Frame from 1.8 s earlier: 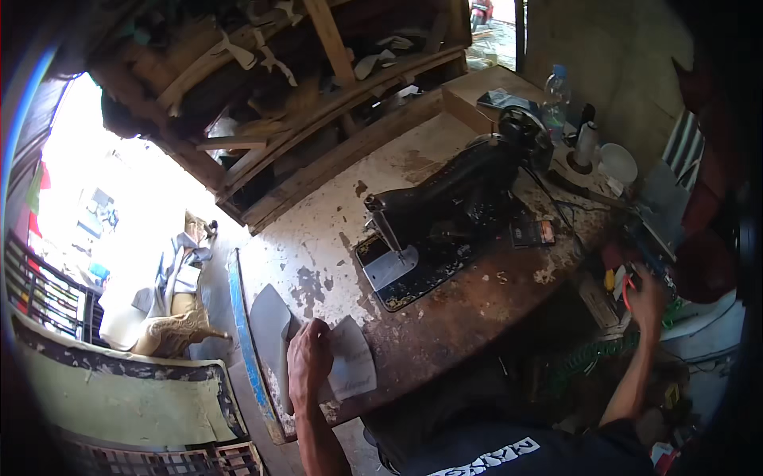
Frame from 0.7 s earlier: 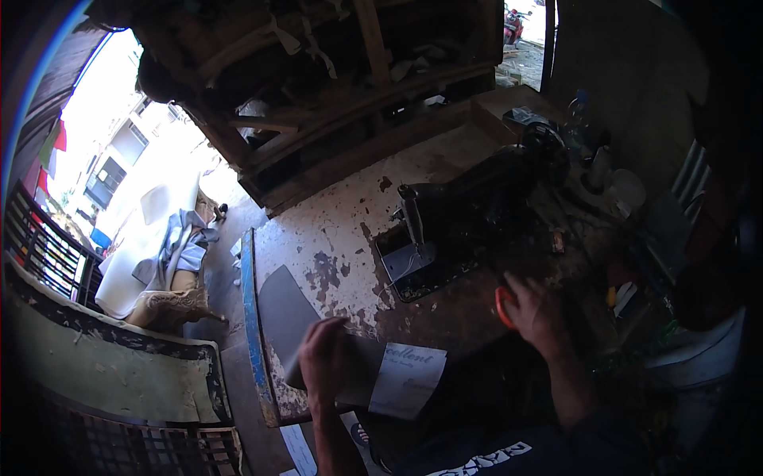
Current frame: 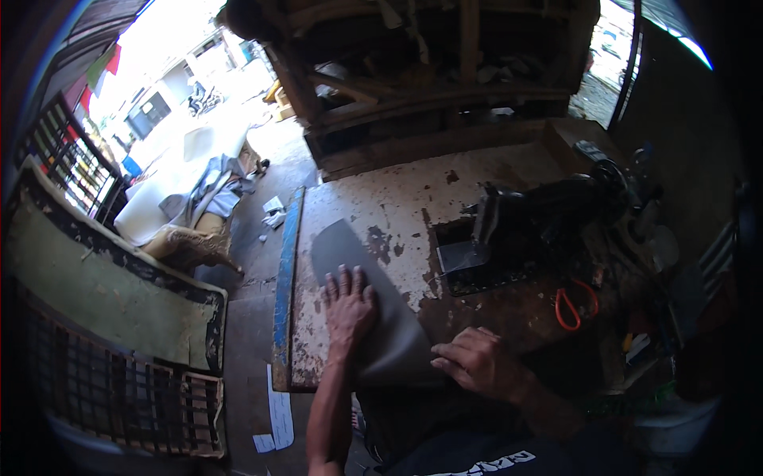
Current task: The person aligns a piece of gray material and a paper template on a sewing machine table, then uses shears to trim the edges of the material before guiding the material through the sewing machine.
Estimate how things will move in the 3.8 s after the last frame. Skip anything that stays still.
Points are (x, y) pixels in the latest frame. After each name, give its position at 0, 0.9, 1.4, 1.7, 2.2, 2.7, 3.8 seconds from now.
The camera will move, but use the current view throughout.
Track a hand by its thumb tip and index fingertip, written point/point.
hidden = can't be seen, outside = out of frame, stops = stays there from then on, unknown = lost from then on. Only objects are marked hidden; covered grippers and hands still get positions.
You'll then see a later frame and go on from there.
long gray material strip: (376, 319) (429, 283) (425, 283) (401, 266) (382, 263) stops
left hand: (372, 285)/(357, 264) (423, 248)/(412, 228) (413, 232)/(397, 222) (395, 224)/(380, 209) (375, 328)/(354, 322) (382, 348)/(358, 322) (408, 334)/(398, 306)
right hand: (438, 363)/(440, 350) (533, 210)/(530, 198) (527, 284)/(528, 272) (419, 357)/(413, 321) (441, 322)/(440, 297) (492, 316)/(492, 295) (446, 382)/(451, 334)

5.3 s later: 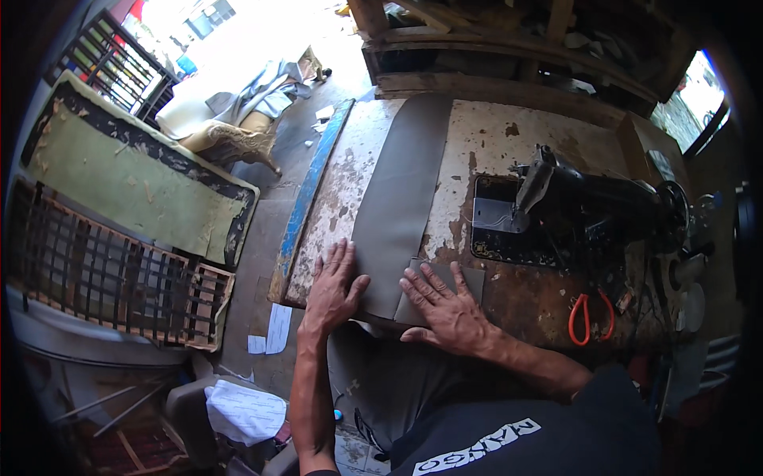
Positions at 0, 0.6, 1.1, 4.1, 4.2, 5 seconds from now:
small gray piece with white printed backing: (256, 344) (256, 344) (256, 344) (242, 254) (237, 225) (411, 247)
left hand: (365, 280)/(352, 244) (296, 366)/(300, 362) (274, 351)/(274, 351) (245, 272)/(244, 265) (245, 233)/(243, 223) (415, 270)/(406, 241)
right hand: (403, 333)/(405, 281) (317, 274)/(331, 239) (350, 171)/(369, 154) (312, 271)/(313, 241) (318, 297)/(313, 269) (412, 340)/(430, 302)

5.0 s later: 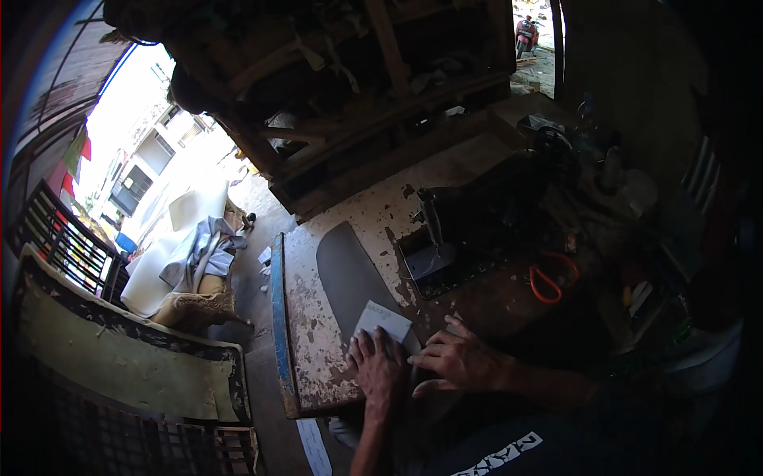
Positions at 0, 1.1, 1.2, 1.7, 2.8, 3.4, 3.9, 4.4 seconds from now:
long gray material strip: (364, 300) (375, 324) stops
small gray piece with white printed backing: (381, 326) (350, 268) (348, 271) (346, 271) (347, 271) (348, 271) (347, 271) (340, 272)
left hand: (396, 342)/(375, 324) (337, 257)/(338, 248) (336, 261)/(340, 252) (334, 261)/(335, 253) (340, 261)/(336, 255) (342, 262)/(336, 256) (342, 264)/(336, 256) (351, 264)/(341, 252)
right hand: (418, 390)/(415, 355) (423, 375)/(417, 360) (421, 375)/(416, 358) (421, 371)/(416, 357) stops

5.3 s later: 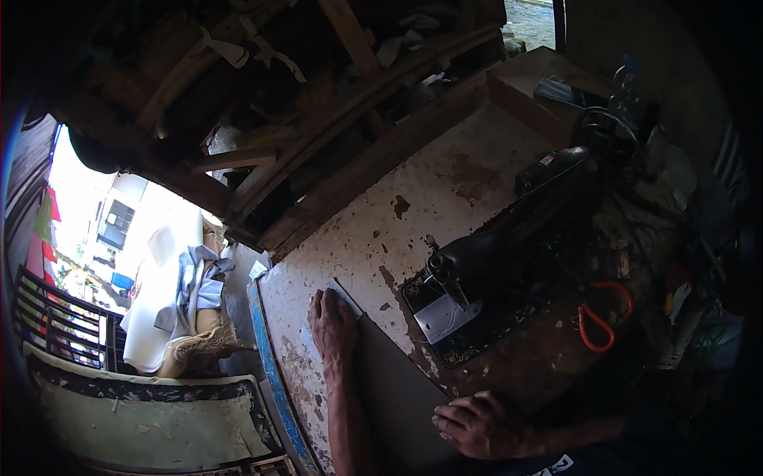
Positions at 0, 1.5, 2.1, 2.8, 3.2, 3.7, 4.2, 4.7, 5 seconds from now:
long gray material strip: (386, 383) (488, 397) (490, 391) (488, 390) (488, 390) (488, 390) (491, 393) (481, 385) (475, 382)
small gray piece with white printed backing: (334, 314) (439, 352) (442, 352) (438, 350) (438, 349) (439, 347) (441, 349) (429, 337) (422, 329)
left hand: (340, 300)/(327, 287) (474, 335)/(452, 311) (469, 333)/(449, 310) (467, 332)/(446, 309) (470, 332)/(450, 307) (470, 334)/(451, 307) (472, 334)/(451, 307) (460, 319)/(439, 294) (457, 308)/(435, 287)
right hand: (445, 433)/(438, 420) (501, 334)/(497, 320) (465, 300)/(464, 294) (464, 243)/(459, 228) (441, 265)/(423, 242) (449, 262)/(428, 239) (445, 260)/(429, 236) (448, 258)/(434, 237) (442, 255)/(433, 239)

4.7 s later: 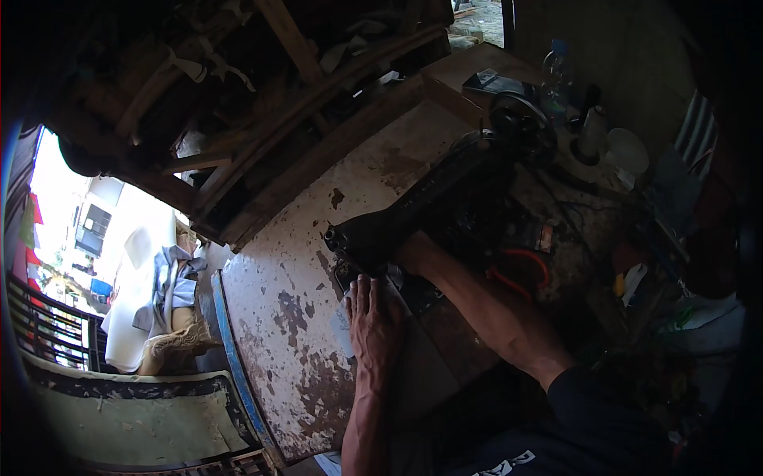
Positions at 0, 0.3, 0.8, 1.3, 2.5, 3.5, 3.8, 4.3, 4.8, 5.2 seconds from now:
orange-handled shears: (517, 268) (517, 268) (517, 268) (517, 268) (517, 268) (501, 282) (474, 326) (337, 402) (323, 389) (315, 395)
long gray material strip: (420, 363) (414, 360) (405, 367) (404, 361) (403, 357) (348, 406) (353, 398) (358, 397) (352, 392) (349, 394)
small gray piece with white printed backing: (362, 314) (356, 307) (350, 301) (346, 295) (341, 290) (289, 356) (295, 353) (303, 350) stops
left hand: (391, 298)/(372, 275) (387, 287)/(368, 268) (389, 308)/(386, 292) (380, 301)/(378, 283) (381, 298)/(377, 279) (318, 369)/(312, 355) (306, 355)/(297, 348) (291, 332)/(284, 332) (284, 330)/(279, 324) (278, 326)/(276, 321)
right hand: (376, 241)/(365, 223) (369, 238)/(364, 225) (364, 225)/(359, 217) (364, 238)/(359, 220) (381, 247)/(360, 229) (517, 281)/(509, 254) (490, 341)/(490, 295) (338, 390)/(353, 391) (327, 383)/(335, 374) (323, 391)/(327, 385)

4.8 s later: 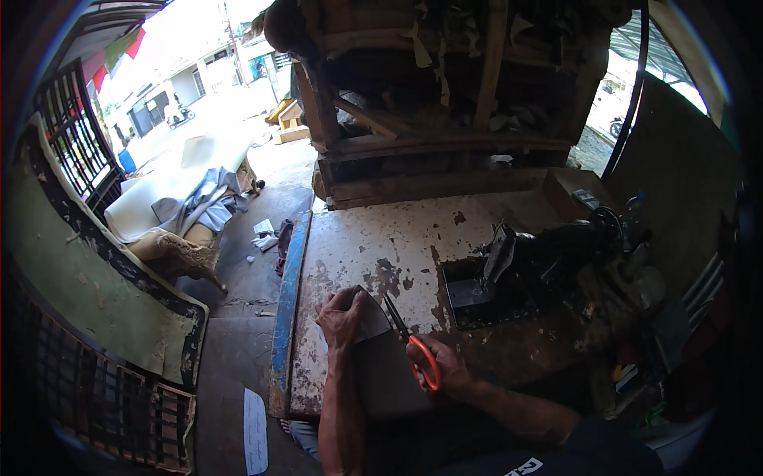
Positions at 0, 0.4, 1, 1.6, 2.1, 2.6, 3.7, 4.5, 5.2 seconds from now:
orange-handled shears: (412, 345) (393, 351) (383, 335) (387, 319) (555, 339) (576, 336) (576, 336) (576, 336) hidden
long gray material strip: (384, 378) (377, 380) (375, 389) (378, 382) (380, 375) (380, 376) (348, 333) (373, 303) hidden
small gray piece with white printed backing: (362, 317) (358, 318) (355, 321) (360, 315) (361, 315) (369, 312) (383, 226) (342, 226) hidden
left hand: (361, 291)/(354, 285) (354, 286)/(349, 282) (342, 284)/(343, 284) (339, 284)/(341, 284) (338, 310)/(317, 308) (357, 287)/(342, 286) (367, 234)/(362, 218) (246, 301)/(241, 281) (262, 453)/(253, 452)
right hand: (407, 346)/(401, 347) (394, 353)/(383, 355) (395, 327)/(375, 333) (389, 311)/(379, 321) (555, 337)/(565, 313) (503, 345)/(508, 324) (430, 407)/(426, 382) (411, 401)/(400, 389) (492, 339)/(496, 330)

